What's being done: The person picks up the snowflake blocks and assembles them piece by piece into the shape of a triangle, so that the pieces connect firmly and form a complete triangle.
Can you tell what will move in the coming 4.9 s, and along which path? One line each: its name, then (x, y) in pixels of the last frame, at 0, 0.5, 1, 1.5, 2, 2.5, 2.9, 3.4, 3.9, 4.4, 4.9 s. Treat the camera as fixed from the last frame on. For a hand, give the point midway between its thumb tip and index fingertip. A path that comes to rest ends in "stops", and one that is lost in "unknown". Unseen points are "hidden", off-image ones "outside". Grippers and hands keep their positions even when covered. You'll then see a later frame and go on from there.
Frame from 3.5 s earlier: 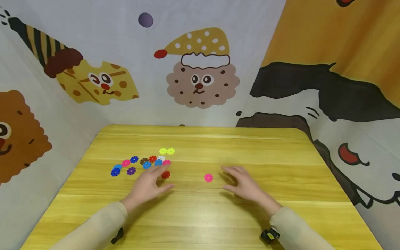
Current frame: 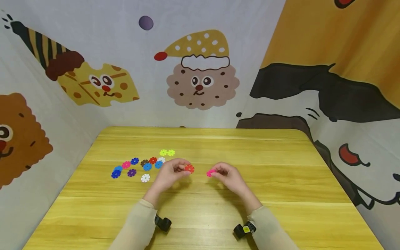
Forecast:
pink snowflake block: (211, 172) (212, 169) (214, 169) (215, 169) (215, 169) (216, 170) (219, 169) (219, 169) (223, 166) (224, 161) (224, 161)
red snowflake block: (189, 169) (200, 168) (205, 168) (208, 169) (209, 170) (209, 171) (211, 170) (212, 169) (215, 166) (217, 161) (216, 160)
left hand: (191, 170) (202, 169) (207, 169) (210, 171) (207, 168) (207, 169) (192, 168) (162, 170) (148, 172) (147, 176) (148, 178)
right hand: (212, 174) (214, 171) (216, 171) (218, 171) (215, 170) (209, 172) (212, 171) (213, 170) (217, 167) (219, 161) (218, 161)

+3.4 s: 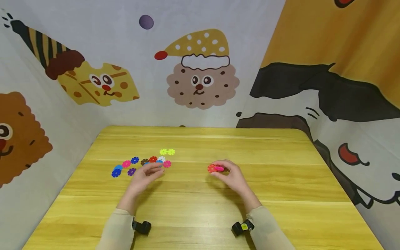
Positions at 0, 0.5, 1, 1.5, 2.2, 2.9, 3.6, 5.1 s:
pink snowflake block: (219, 168) (223, 165) (224, 160) (224, 160) (224, 161) (221, 164) (217, 166) (220, 163)
red snowflake block: (212, 168) (215, 165) (217, 160) (216, 160) (216, 160) (213, 164) (210, 167) (213, 163)
white snowflake block: (146, 177) (146, 177) (146, 177) (147, 178) (147, 178) (171, 171) (198, 167) (207, 164)
left hand: (162, 169) (148, 171) (147, 176) (148, 177) (150, 179) (171, 171) (198, 166) (206, 165)
right hand: (213, 170) (216, 166) (219, 160) (218, 160) (218, 162) (215, 165) (211, 168) (214, 165)

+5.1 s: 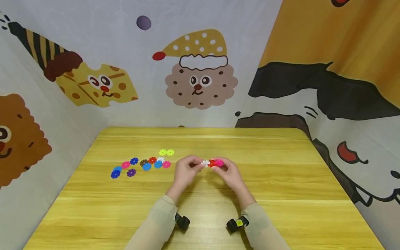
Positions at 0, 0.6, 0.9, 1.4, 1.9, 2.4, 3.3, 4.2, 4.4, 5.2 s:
dark blue snowflake block: (116, 174) (116, 174) (116, 174) (116, 174) (116, 174) (116, 174) (116, 174) (116, 175) (117, 173) (164, 163)
left hand: (205, 165) (207, 165) (207, 166) (197, 166) (165, 162) (131, 164) (116, 174) (115, 176) (117, 173) (163, 163)

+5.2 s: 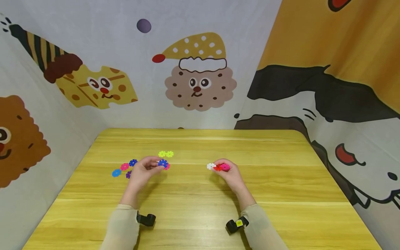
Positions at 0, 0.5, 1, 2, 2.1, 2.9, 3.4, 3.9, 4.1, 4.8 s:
dark blue snowflake block: (163, 164) (189, 164) (199, 165) (201, 165) (201, 165) (202, 166) (204, 166) (202, 164) (204, 164) (208, 164)
left hand: (163, 164) (189, 165) (199, 166) stops

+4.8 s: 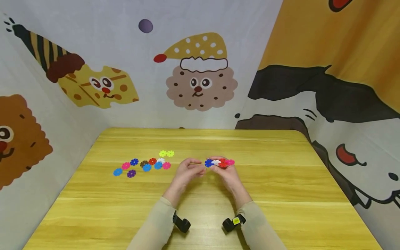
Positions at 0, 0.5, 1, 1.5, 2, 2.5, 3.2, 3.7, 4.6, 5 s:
pink snowflake block: (231, 162) (233, 162) (234, 160) (239, 161) (240, 161) (240, 162) (239, 163) (239, 163) stops
red snowflake block: (224, 163) (226, 163) (227, 162) (233, 162) (233, 163) (233, 164) (232, 164) (232, 164) stops
white snowflake block: (216, 162) (218, 162) (220, 162) (225, 162) (226, 162) (225, 163) (224, 164) (224, 164) stops
dark blue snowflake block: (209, 163) (211, 163) (212, 163) (217, 163) (218, 163) (218, 165) (217, 165) (217, 166) stops
light blue snowflake block: (118, 172) (118, 172) (118, 172) (118, 172) (118, 172) (117, 173) (118, 174) (117, 172) (168, 162) (196, 166)
left hand: (203, 165) (170, 162) (141, 163) (119, 165) (118, 170) (119, 172) (119, 175) (118, 173) (168, 164) (195, 168)
right hand: (211, 164) (213, 163) (215, 163) (220, 164) (221, 164) (221, 165) (220, 166) (220, 166) (217, 166) (217, 166)

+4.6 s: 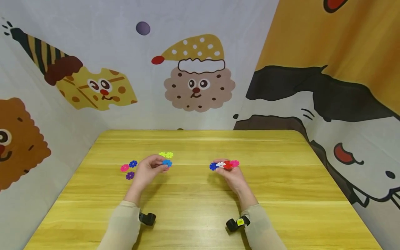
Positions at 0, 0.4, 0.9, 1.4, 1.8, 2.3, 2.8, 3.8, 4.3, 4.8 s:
pink snowflake block: (235, 163) (234, 164) (234, 164) (233, 164) (235, 157) (231, 155) (219, 144) (213, 143) stops
red snowflake block: (228, 165) (227, 165) (227, 166) (227, 165) (229, 160) (226, 159) (217, 149) stops
white snowflake block: (221, 165) (220, 165) (220, 166) (219, 165) (222, 162) (220, 162) (213, 155) stops
light blue snowflake block: (167, 163) (194, 167) (205, 168) (205, 167) (209, 167) (210, 169) (207, 167) (209, 169) stops
left hand: (167, 165) (194, 168) (205, 169) (206, 170) (210, 170) (210, 168) (208, 167) (173, 165) (144, 165) (128, 169)

